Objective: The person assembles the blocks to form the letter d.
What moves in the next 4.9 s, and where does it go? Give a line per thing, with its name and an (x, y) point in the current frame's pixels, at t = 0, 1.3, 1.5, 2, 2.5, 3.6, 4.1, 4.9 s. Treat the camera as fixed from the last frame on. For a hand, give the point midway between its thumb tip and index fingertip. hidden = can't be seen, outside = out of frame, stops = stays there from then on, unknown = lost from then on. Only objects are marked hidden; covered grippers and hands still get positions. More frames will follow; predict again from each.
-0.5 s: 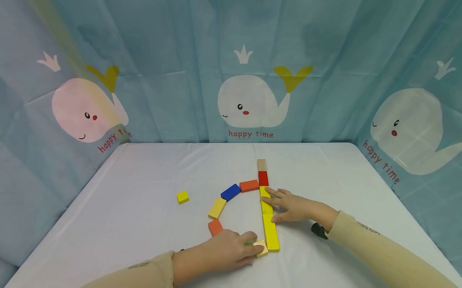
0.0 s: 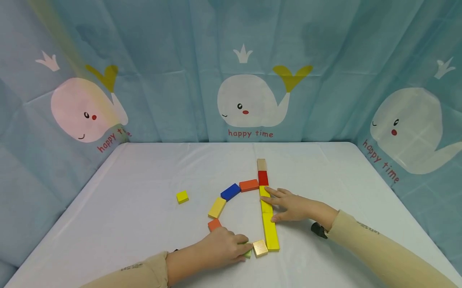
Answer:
small yellow square block: (182, 197) (182, 197) (182, 197) (182, 197) (184, 196) (199, 203) (234, 233) (275, 274)
left hand: (246, 258) (215, 240) (213, 234) (185, 207) (179, 202) (194, 212) (229, 246) (266, 283)

